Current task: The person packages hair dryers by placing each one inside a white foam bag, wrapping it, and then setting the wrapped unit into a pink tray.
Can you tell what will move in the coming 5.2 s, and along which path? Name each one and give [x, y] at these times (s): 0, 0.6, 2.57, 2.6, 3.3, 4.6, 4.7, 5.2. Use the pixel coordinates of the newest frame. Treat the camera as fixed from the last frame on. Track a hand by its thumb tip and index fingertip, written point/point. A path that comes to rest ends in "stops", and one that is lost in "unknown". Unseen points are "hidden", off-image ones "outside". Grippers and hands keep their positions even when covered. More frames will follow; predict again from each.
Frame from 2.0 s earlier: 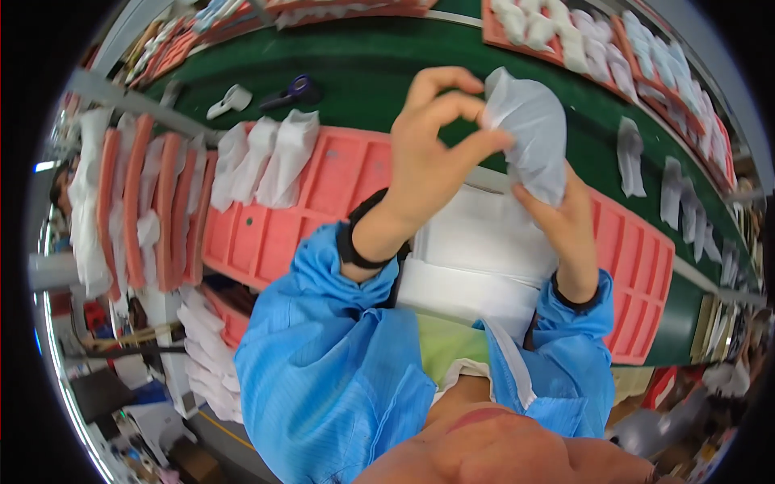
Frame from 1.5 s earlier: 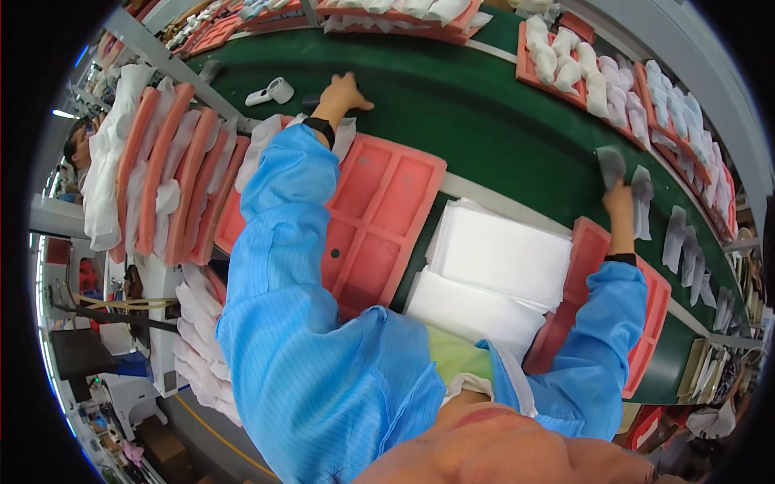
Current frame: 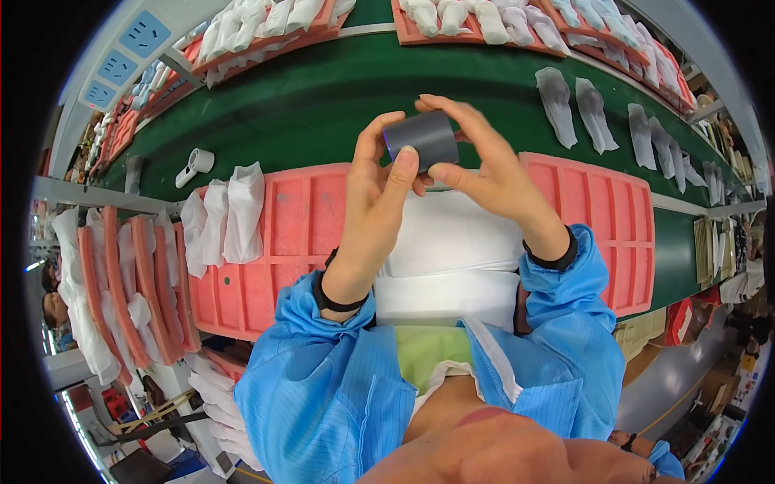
dark gray and purple hair dryer: [420, 142] [442, 157] [563, 170] [541, 168] [444, 158] [460, 168] [436, 180] [455, 123]
white foam bag: hidden hidden [483, 193] [475, 187] [423, 126] [435, 157] [421, 157] [463, 112]
left hand: [414, 151]/[403, 119] [444, 181]/[420, 132] [457, 186]/[453, 186] [452, 183]/[448, 183] [415, 144]/[413, 137] [460, 207]/[460, 132] [450, 199]/[445, 141] [449, 176]/[411, 142]
right hand: [433, 168]/[432, 100] [463, 171]/[440, 118] [563, 197]/[553, 128] [546, 198]/[533, 128] [448, 174]/[439, 111] [448, 191]/[458, 125] [462, 216]/[450, 135] [467, 162]/[463, 131]

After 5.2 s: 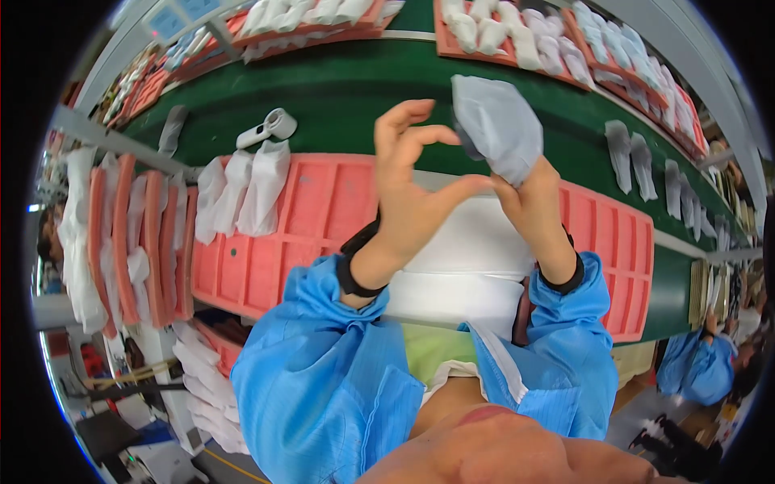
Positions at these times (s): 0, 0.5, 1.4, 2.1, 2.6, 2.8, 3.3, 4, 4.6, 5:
dark gray and purple hair dryer: [494, 133] [526, 128] [597, 123] hidden hidden hidden hidden hidden hidden hidden
white foam bag: [500, 125] [529, 120] [598, 123] hidden hidden hidden hidden hidden hidden hidden
white hair dryer: [270, 127] [270, 127] [271, 133] [571, 138] [616, 183] [598, 185] [509, 159] [464, 181] [493, 158] [471, 154]
white foam bag: hidden hidden hidden [464, 227] [498, 224] [491, 212] [452, 149] [441, 153] [480, 150] [471, 152]
left hand: [484, 179]/[456, 140] [504, 166]/[486, 156] [319, 127]/[307, 115] [522, 222]/[517, 197] [504, 215]/[496, 208] [494, 195]/[491, 192] [432, 135]/[445, 134] [455, 161]/[451, 156] [480, 193]/[485, 150] [464, 193]/[455, 142]
right hand: [497, 172]/[498, 142] [511, 162]/[519, 139] [560, 117]/[567, 96] [554, 132]/[590, 106] [613, 185]/[641, 159] [593, 197]/[622, 160] [501, 178]/[534, 142] [453, 192]/[474, 150] [465, 173]/[503, 135] [462, 207]/[466, 168]

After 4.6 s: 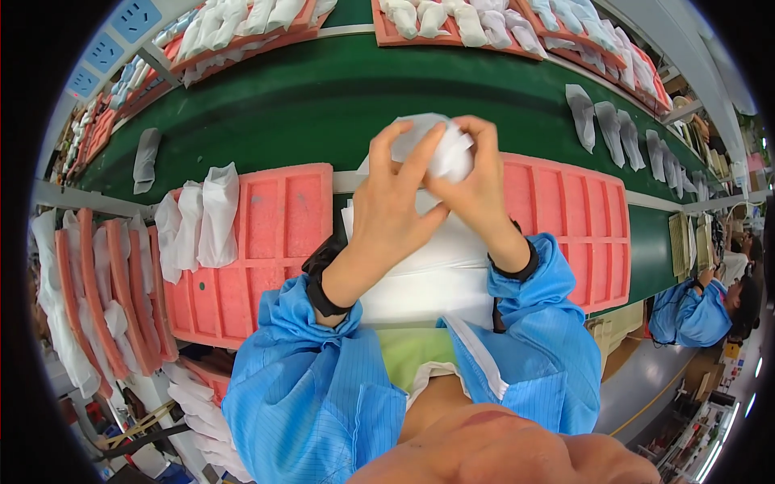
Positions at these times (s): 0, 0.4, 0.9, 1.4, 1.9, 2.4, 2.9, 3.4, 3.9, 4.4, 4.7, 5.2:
white hair dryer: [446, 152] [420, 153] [429, 134] [407, 138] [139, 279] [174, 295] [182, 297] [171, 301] [170, 317] stops
white foam bag: [430, 145] [419, 151] [428, 131] [398, 140] [140, 273] [175, 294] [182, 297] [171, 301] [170, 317] stops
dark hair dryer wrapped in foam bag: [145, 160] [145, 160] [145, 160] [145, 160] [145, 160] [145, 160] [145, 160] [145, 160] [145, 160] [174, 140] [185, 132] [285, 118]
left hand: [437, 190]/[435, 144] [418, 198]/[399, 144] [403, 166]/[387, 167] [408, 150]/[398, 112] [162, 275]/[125, 274] [161, 299]/[147, 290] [174, 314]/[170, 313] [177, 313]/[169, 314] [154, 233]/[139, 220] [183, 151]/[162, 162] [196, 145]/[173, 152] [270, 116]/[260, 104]
right hand: [418, 170]/[454, 123] [420, 207]/[418, 165] [427, 168]/[435, 138] [434, 212]/[417, 180] [468, 156]/[457, 139] [464, 159]/[453, 146] [462, 153]/[457, 147] [468, 144]/[463, 138] [465, 147]/[458, 140] [463, 142]/[459, 135] [462, 143]/[458, 136] [473, 146]/[467, 137]

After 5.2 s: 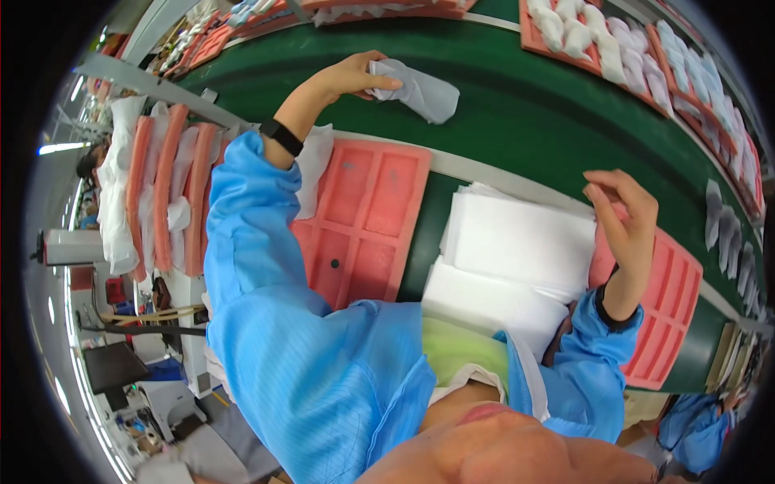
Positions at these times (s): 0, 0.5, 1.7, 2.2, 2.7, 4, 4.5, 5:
dark hair dryer wrapped in foam bag: [415, 91] [572, 136] [608, 144] [608, 144] [608, 144] [634, 148] [643, 149] [648, 144]
left hand: [400, 83]/[390, 68] [578, 120]/[573, 118] [231, 249]/[328, 329] [197, 425]/outside outside [153, 409]/[202, 441] [333, 83]/[412, 155] [350, 81]/[429, 146]
right hand: [595, 189]/[591, 178] [592, 182]/[590, 171] [542, 188]/[542, 187] [544, 181]/[542, 177] [549, 161]/[545, 157] [628, 171]/[637, 169] [632, 173]/[643, 174] [646, 157]/[650, 157]

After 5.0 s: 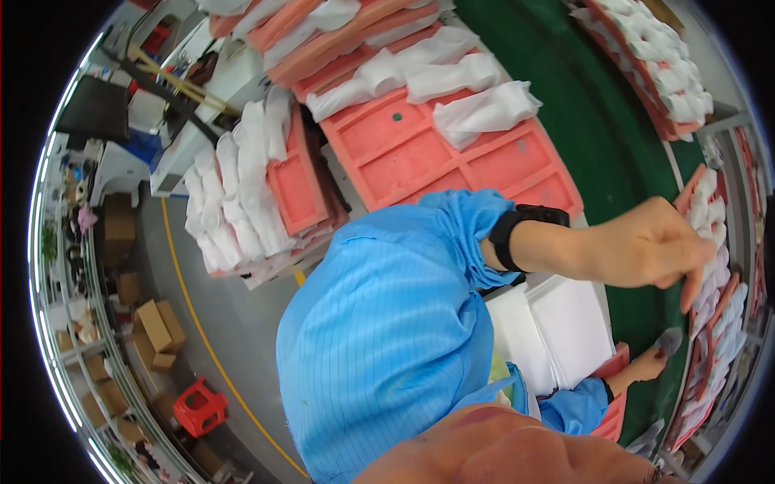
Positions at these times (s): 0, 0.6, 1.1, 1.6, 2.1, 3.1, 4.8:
dark hair dryer wrapped in foam bag: [667, 344] [669, 348] [666, 347] [663, 346] [653, 393] stops
white hair dryer wrapped in foam bag: [486, 114] [486, 114] [486, 114] [486, 114] [486, 114] [486, 114] [298, 184]
left hand: [708, 243]/[677, 303] [702, 305]/[663, 345] [612, 274]/[630, 300] [462, 383]/[507, 414] [480, 383]/[544, 400] [359, 466]/[272, 474] [300, 167]/[275, 156]
right hand: [656, 347]/[657, 348] [667, 336]/[665, 334] [654, 333]/[654, 331] [651, 329]/[651, 327] [648, 347]/[650, 343] [650, 336]/[652, 332] [662, 319]/[664, 313]

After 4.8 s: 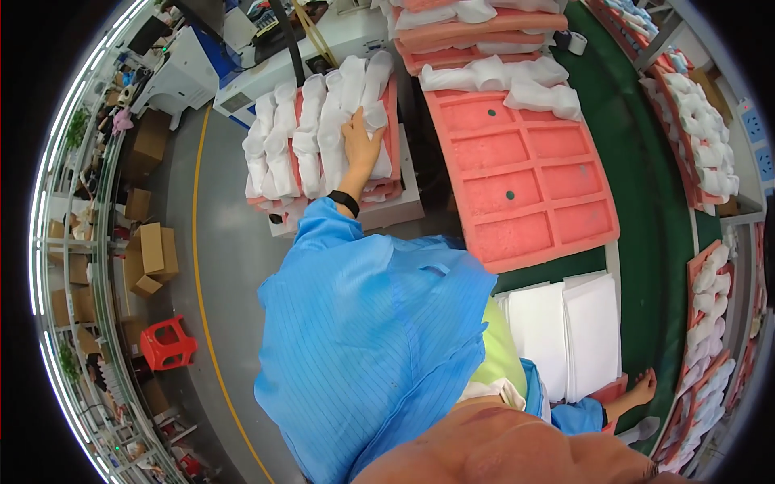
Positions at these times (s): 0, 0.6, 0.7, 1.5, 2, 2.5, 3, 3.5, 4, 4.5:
white hair dryer: [573, 42] [573, 42] [573, 42] [573, 42] [573, 42] [573, 42] [573, 42] [573, 42] [573, 42] [601, 77]
left hand: [380, 128]/[361, 109] [401, 185]/[416, 169] [408, 167]/[421, 153] [381, 88]/[380, 84] [366, 77]/[361, 60] [395, 85]/[408, 73] [624, 325]/[623, 323] [609, 316]/[608, 318] [619, 311]/[621, 312] [601, 82]/[600, 62]
right hand: [657, 370]/[659, 365] [648, 372]/[650, 368] [648, 372]/[650, 367] [642, 368]/[643, 365] [638, 363]/[640, 359] [640, 381]/[642, 376] [640, 380]/[643, 374] [637, 369]/[639, 365] stops

